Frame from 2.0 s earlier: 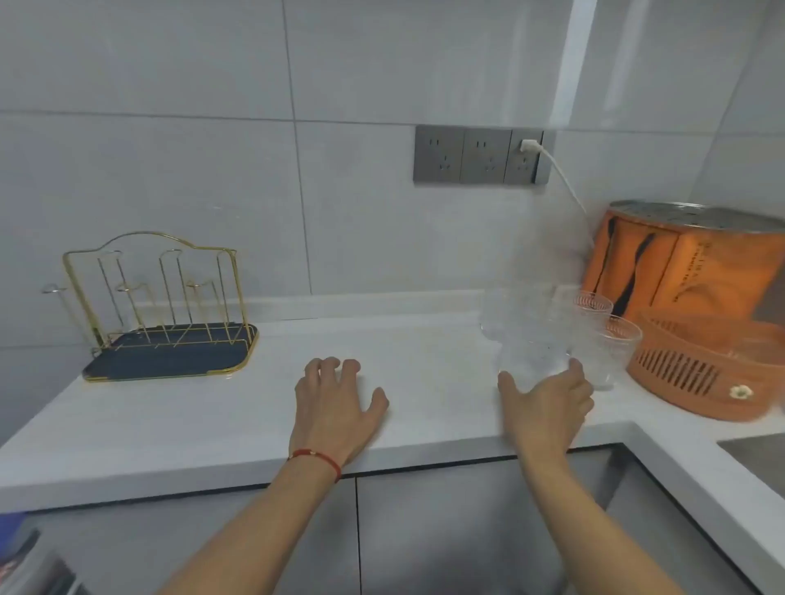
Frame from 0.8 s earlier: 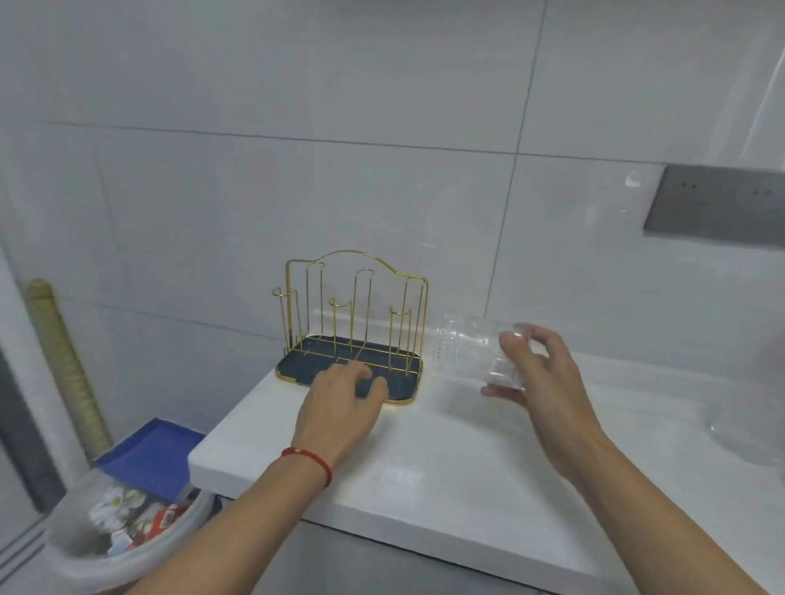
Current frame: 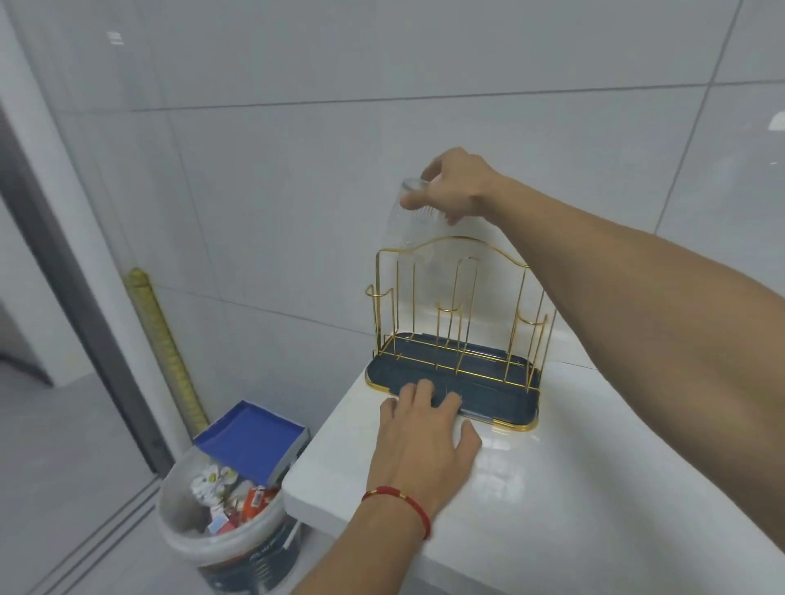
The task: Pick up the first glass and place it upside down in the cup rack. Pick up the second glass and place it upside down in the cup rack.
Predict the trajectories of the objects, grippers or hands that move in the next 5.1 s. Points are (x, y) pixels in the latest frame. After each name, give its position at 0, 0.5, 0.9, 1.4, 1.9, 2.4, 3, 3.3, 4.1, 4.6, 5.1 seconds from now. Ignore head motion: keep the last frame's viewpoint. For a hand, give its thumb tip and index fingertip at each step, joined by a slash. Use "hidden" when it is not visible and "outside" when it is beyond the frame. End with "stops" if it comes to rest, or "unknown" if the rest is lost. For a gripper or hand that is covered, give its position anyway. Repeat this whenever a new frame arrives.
clear ribbed glass: (413, 216) (411, 274) (411, 282) stops
clear ribbed glass: outside outside outside outside outside outside outside outside (648, 211) (487, 220) (468, 287)
left hand: (464, 419)/(454, 399) (457, 420)/(451, 400) (459, 419)/(453, 404) (468, 426)/(462, 404) outside outside outside outside (533, 449)/(515, 414) (526, 452)/(505, 423) (523, 449)/(501, 419)
right hand: (403, 200)/(427, 187) (412, 275)/(396, 248) (444, 223)/(442, 225) (740, 442)/(721, 441) outside outside outside outside (685, 200)/(731, 157) (483, 213)/(488, 180) (472, 282)/(456, 259)

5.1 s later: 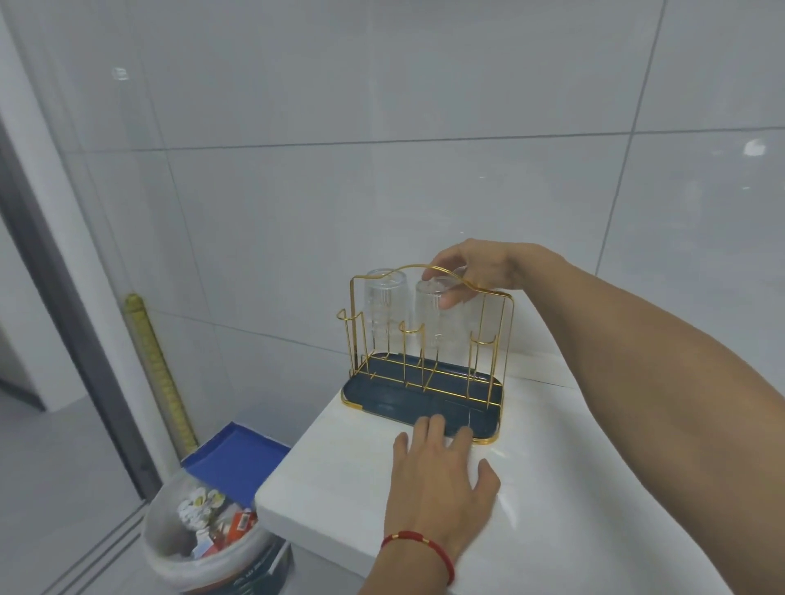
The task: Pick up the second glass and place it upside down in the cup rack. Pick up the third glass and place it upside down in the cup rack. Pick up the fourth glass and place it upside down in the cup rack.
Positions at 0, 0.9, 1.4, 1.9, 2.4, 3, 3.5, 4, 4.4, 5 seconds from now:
clear ribbed glass: outside outside outside outside outside (594, 253) (499, 280) (490, 317) stops
left hand: (482, 459)/(465, 432) (557, 473)/(545, 458) outside outside outside/(724, 433) (512, 464)/(491, 435) (506, 464)/(488, 439) (506, 464)/(488, 447) (520, 478)/(504, 458) outside/(775, 513)
right hand: (438, 304)/(424, 283) outside outside outside outside/(784, 487) (600, 242)/(637, 205) (497, 279)/(500, 241) (497, 315)/(497, 283) (698, 421)/(672, 394) outside

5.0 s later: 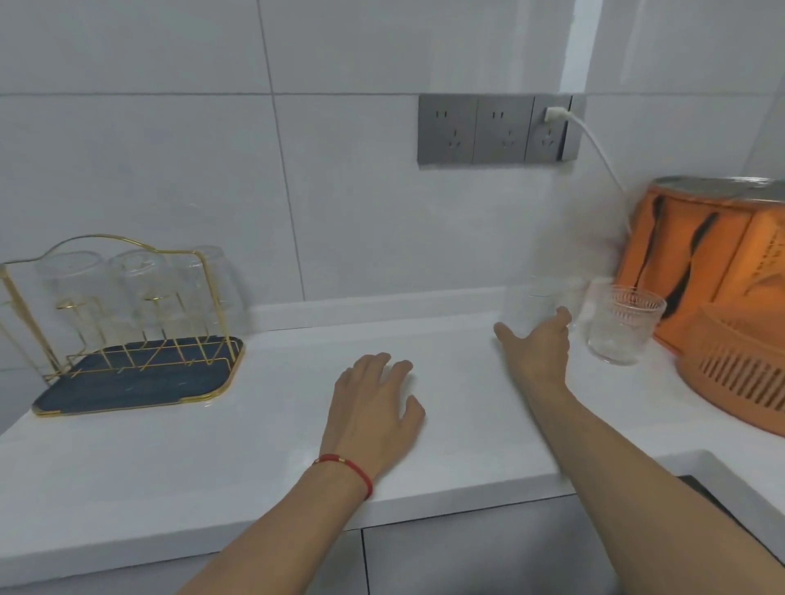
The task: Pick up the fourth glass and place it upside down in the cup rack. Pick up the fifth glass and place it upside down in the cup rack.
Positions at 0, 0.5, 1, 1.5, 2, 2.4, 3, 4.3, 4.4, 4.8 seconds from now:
clear ribbed glass: (529, 314) (435, 324) (295, 367) outside (15, 333) (20, 339) stops
clear ribbed glass: (624, 324) (624, 324) (624, 324) (624, 324) (624, 324) (624, 324) (624, 324) (394, 380) (361, 379) (241, 332)
left hand: (407, 398)/(405, 366) (415, 374)/(374, 331) (281, 348)/(267, 322) (145, 426)/(139, 391) (147, 428)/(146, 396) (146, 427)/(148, 398) (310, 386)/(309, 364) (406, 375)/(382, 337) (352, 369)/(334, 336) (163, 374)/(164, 347)
right hand: (501, 325)/(560, 313) (421, 357)/(455, 306) (318, 358)/(315, 331) outside/(6, 185) outside (0, 322)/(6, 295) (508, 362)/(514, 335) (387, 427)/(408, 338) (350, 427)/(382, 330) (237, 328)/(257, 283)

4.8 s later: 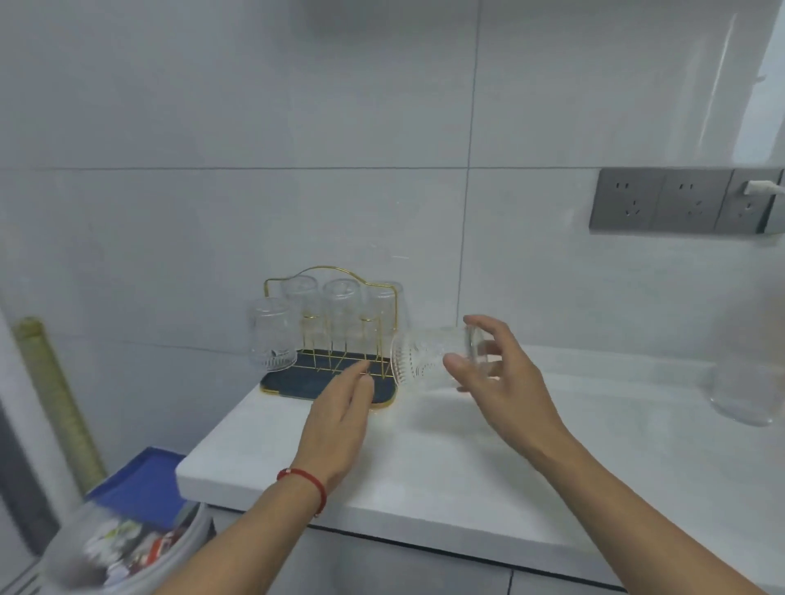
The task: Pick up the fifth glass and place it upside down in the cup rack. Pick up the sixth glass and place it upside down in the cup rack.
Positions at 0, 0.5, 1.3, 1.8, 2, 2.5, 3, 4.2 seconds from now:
clear ribbed glass: (437, 357) (315, 301) (318, 341) stops
clear ribbed glass: (746, 388) (746, 388) (746, 388) (746, 388) (756, 389) (686, 365) (531, 407) (374, 333)
left hand: (377, 378)/(370, 357) (363, 425)/(353, 394) (373, 440)/(368, 413) (612, 444)/(594, 411) (621, 455)/(601, 419) (624, 446)/(598, 398) (559, 407)/(525, 376) (383, 427)/(371, 403)
right hand: (446, 353)/(461, 319) (294, 291)/(318, 252) (425, 353)/(421, 335) (720, 419)/(778, 413) (715, 390)/outside (663, 379)/(722, 361) (538, 443)/(551, 369) (357, 312)/(357, 287)

